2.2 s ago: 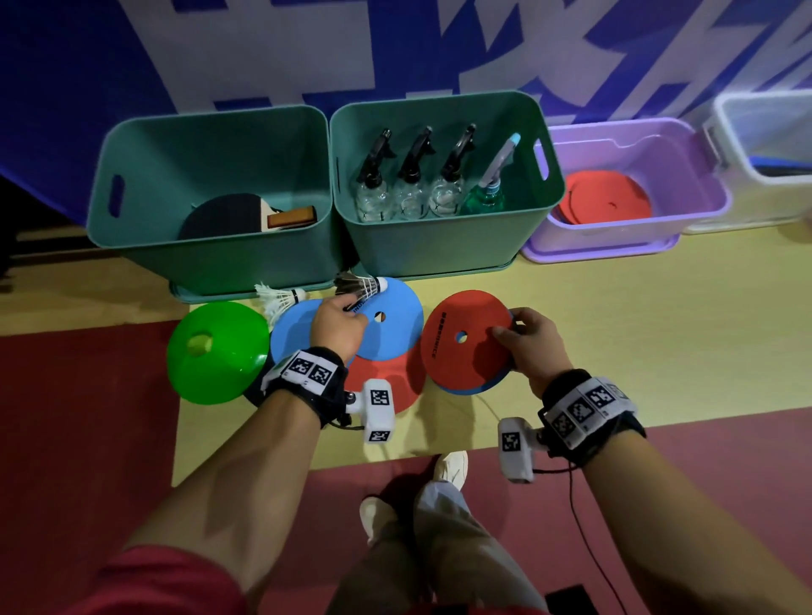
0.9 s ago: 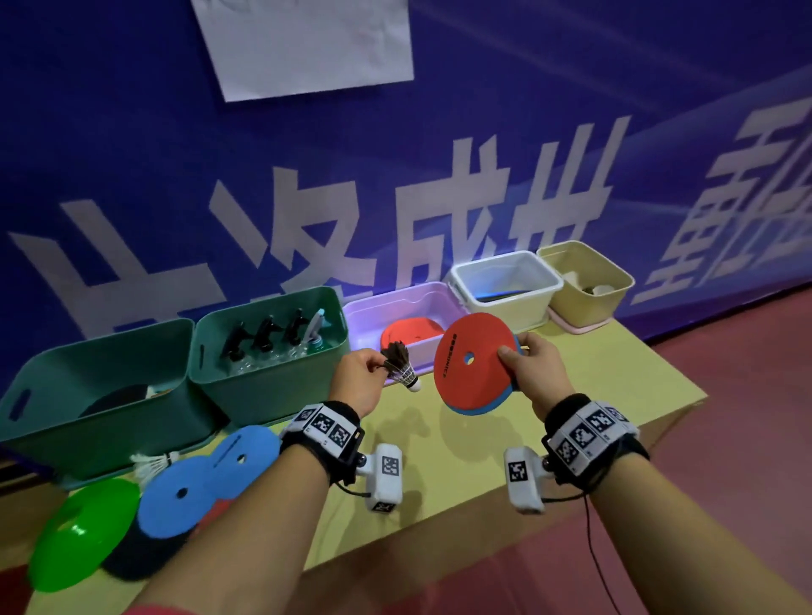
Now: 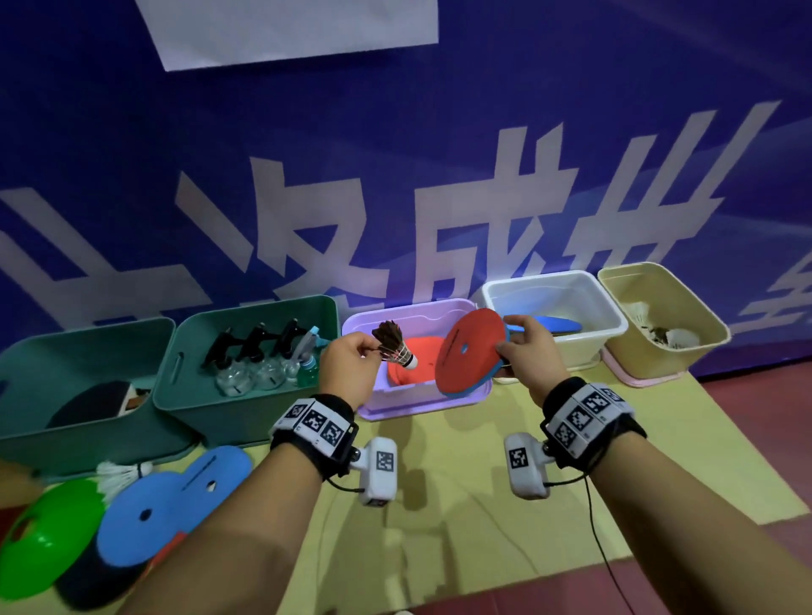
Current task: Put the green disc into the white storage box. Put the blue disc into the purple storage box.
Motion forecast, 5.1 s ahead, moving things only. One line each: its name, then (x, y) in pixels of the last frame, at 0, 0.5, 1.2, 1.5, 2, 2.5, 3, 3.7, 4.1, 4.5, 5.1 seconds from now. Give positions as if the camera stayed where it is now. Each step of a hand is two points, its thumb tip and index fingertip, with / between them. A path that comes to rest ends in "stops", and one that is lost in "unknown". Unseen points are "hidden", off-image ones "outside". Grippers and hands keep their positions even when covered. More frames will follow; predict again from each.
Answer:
stacked red and blue discs: (469, 353) (437, 345) (423, 356) stops
black feather shuttlecock: (396, 344) (376, 339) (370, 346) (379, 341) (491, 285) (634, 299) (644, 319) (662, 333) (662, 333) hidden hidden
left hand: (372, 355)/(379, 351) (357, 345)/(362, 340) (361, 350)/(364, 346) (368, 342)/(374, 338) (481, 280)/(489, 274) (626, 280)/(636, 275) (612, 303)/(617, 297) (553, 314)/(565, 304) (370, 415)/(379, 404) (134, 591)/(146, 569) outside/(5, 595)
right hand: (500, 347)/(502, 325) (455, 339)/(444, 324) (454, 351)/(436, 342) (451, 358)/(441, 347) (521, 285)/(515, 277) (663, 309)/(662, 295) (676, 321)/(681, 320) (631, 311)/(627, 311) (462, 380)/(457, 379) (270, 485)/(270, 483) (150, 481)/(150, 486)

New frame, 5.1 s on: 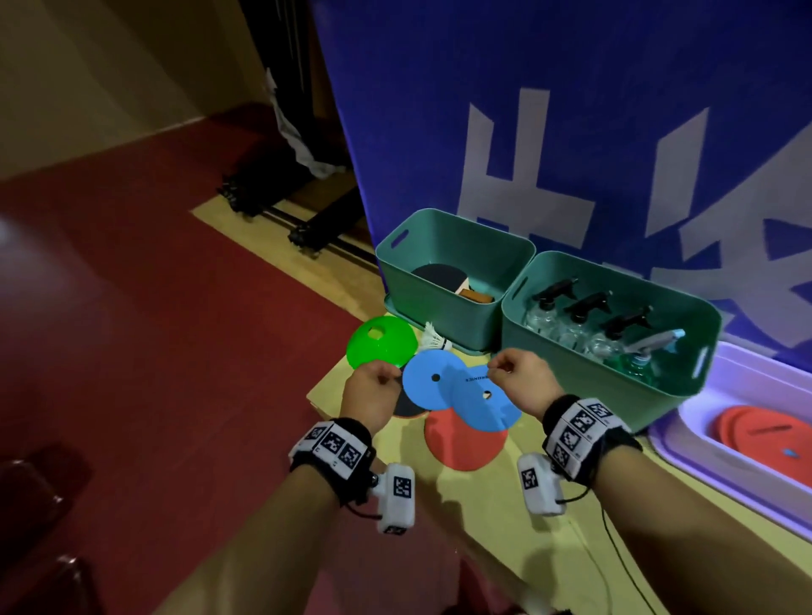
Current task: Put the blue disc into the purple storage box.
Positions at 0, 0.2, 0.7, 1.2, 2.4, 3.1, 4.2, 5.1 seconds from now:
green disc cone: (382, 344) (382, 344) (382, 344) (381, 343) (347, 318) (346, 324) (478, 349) outside
blue flat disc: (433, 378) (433, 378) (433, 378) (433, 378) (434, 379) (415, 386) (536, 423) outside
left hand: (389, 384)/(400, 378) (377, 368)/(387, 360) (374, 341)/(380, 336) (381, 351)/(388, 350) (337, 308)/(337, 300) (320, 322)/(330, 313) (438, 325)/(458, 320) outside
right hand: (495, 371)/(492, 374) (480, 353)/(476, 356) (461, 353)/(456, 351) (477, 382)/(476, 378) (434, 370)/(442, 359) (432, 362)/(420, 349) (576, 445)/(580, 434) outside

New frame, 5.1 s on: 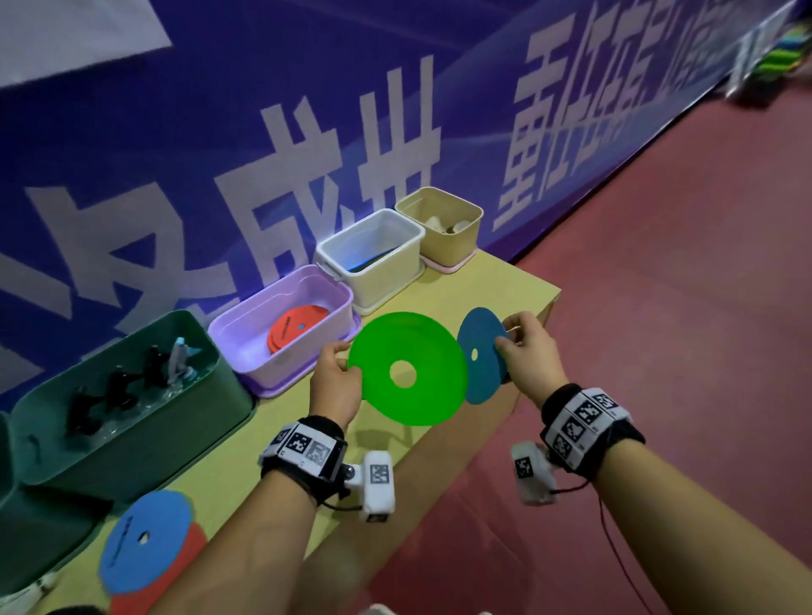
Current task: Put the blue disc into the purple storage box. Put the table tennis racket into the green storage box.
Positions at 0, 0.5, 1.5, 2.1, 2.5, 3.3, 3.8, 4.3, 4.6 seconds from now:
green disc cone: (407, 369) (402, 268) (377, 242) (378, 245) (368, 251) stops
blue flat disc: (480, 355) (469, 272) (442, 219) (440, 218) (402, 218) (299, 311) (304, 325) stops
left hand: (356, 371)/(355, 349) (361, 275)/(369, 269) (374, 243)/(375, 245) (388, 248)/(383, 247) (358, 254)/(362, 246) (238, 330)/(241, 323) (250, 336)/(252, 325) (236, 342)/(239, 331) (179, 435)/(181, 420)
right hand: (502, 337)/(503, 332) (486, 252)/(487, 246) (452, 192)/(449, 184) (449, 187)/(445, 181) (409, 184)/(405, 178) (309, 287)/(295, 279) (314, 302)/(306, 297) (284, 296)/(275, 293) (225, 356)/(212, 356)

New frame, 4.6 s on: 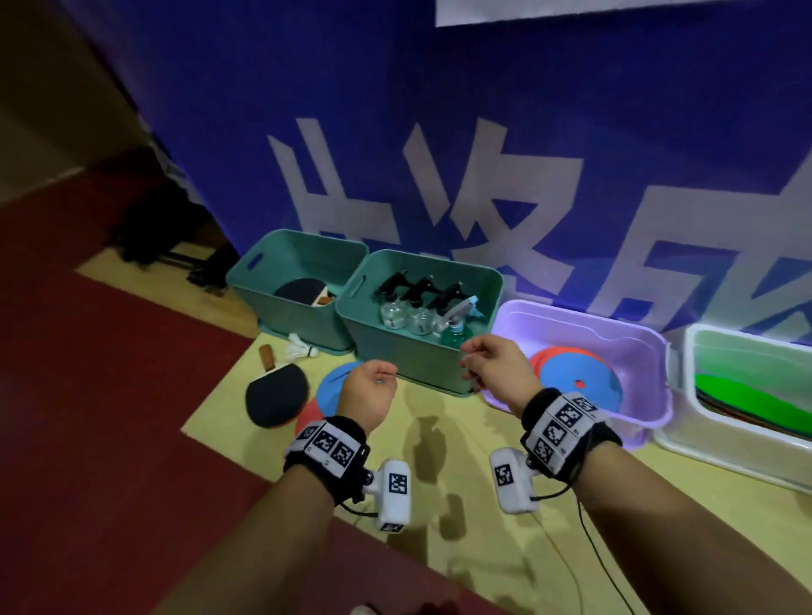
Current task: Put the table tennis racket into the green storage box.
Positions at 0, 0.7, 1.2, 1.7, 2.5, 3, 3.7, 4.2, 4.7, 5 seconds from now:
black table tennis racket: (277, 393) (277, 393) (277, 393) (277, 393) (280, 396) (261, 374) (242, 285) (250, 257) (273, 266) (283, 280)
white feather shuttlecock: (299, 347) (299, 347) (299, 347) (299, 347) (285, 354) (271, 329) (270, 226) (299, 213) (337, 240) (340, 248)
left hand: (390, 382)/(400, 374) (177, 397)/(187, 391) (216, 375)/(225, 367) (266, 358)/(259, 364) (273, 356)/(265, 364) (253, 333)/(248, 336) (241, 234)/(238, 238) (263, 221)/(261, 205) (292, 269)/(305, 257) (303, 285)/(319, 273)
right hand: (471, 362)/(462, 353) (260, 387)/(256, 381) (291, 358)/(286, 350) (297, 360)/(309, 340) (295, 358)/(296, 352) (275, 342)/(279, 327) (273, 246)/(275, 230) (298, 231)/(304, 217) (335, 258)/(341, 245) (338, 262)/(346, 251)

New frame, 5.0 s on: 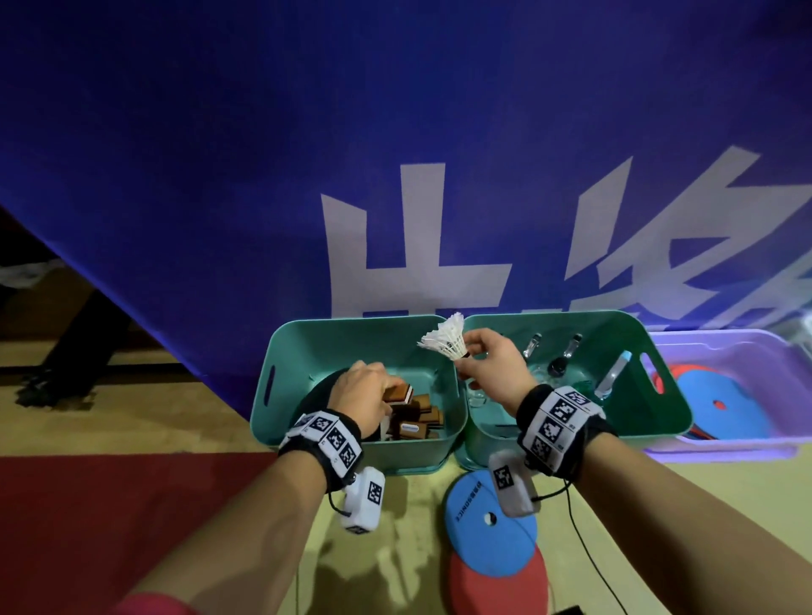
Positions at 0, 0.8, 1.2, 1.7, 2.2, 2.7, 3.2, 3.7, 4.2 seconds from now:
white feather shuttlecock: (445, 339) (436, 343) (445, 350) (579, 415) outside outside outside outside outside
left hand: (391, 405)/(406, 379) (412, 423)/(416, 413) (403, 391)/(412, 378) (549, 435)/(545, 414) outside outside outside outside outside
right hand: (457, 362)/(460, 342) (446, 368)/(449, 349) (458, 376)/(461, 355) (597, 445)/(604, 420) outside outside outside outside outside

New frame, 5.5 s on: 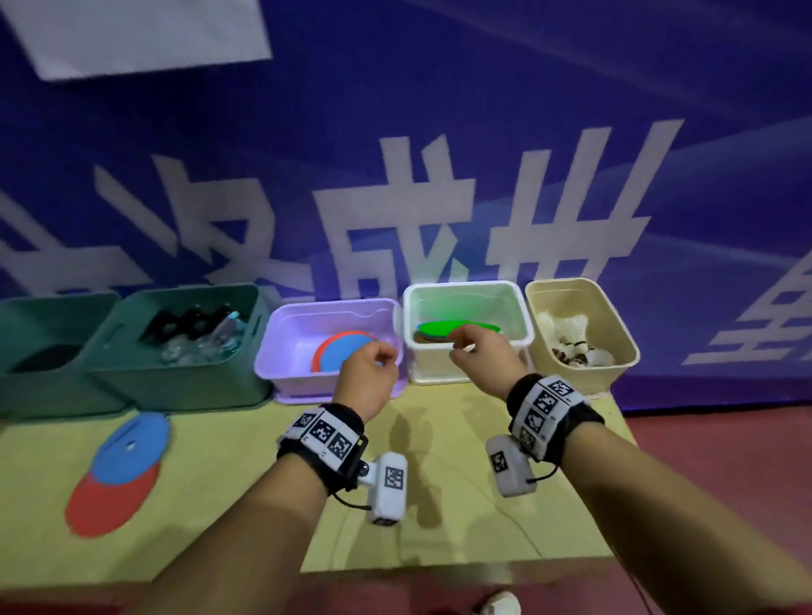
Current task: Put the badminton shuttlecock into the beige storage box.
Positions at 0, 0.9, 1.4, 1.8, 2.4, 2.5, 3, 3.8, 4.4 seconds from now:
blue flat disc with lettering: (131, 448) (131, 448) (131, 448) (127, 447) (143, 439) (164, 436) (207, 451) (177, 430) (227, 372)
red table tennis racket: (109, 500) (109, 500) (109, 500) (109, 500) (109, 500) (109, 500) (134, 482) (92, 473) (111, 407)
left hand: (391, 363)/(399, 356) outside (5, 499)/(25, 490) (50, 475)/(65, 468) (93, 452)/(106, 444) (106, 449)/(121, 441) (156, 445)/(146, 443) (134, 422)/(124, 431) (164, 352)/(162, 359)
right hand: (454, 354)/(450, 344) (110, 506)/(100, 495) (127, 452)/(123, 446) (148, 451)/(144, 446) (158, 439)/(162, 418) (176, 441)/(187, 418) (223, 461)/(225, 445) (198, 426)/(192, 418) (248, 381)/(247, 365)

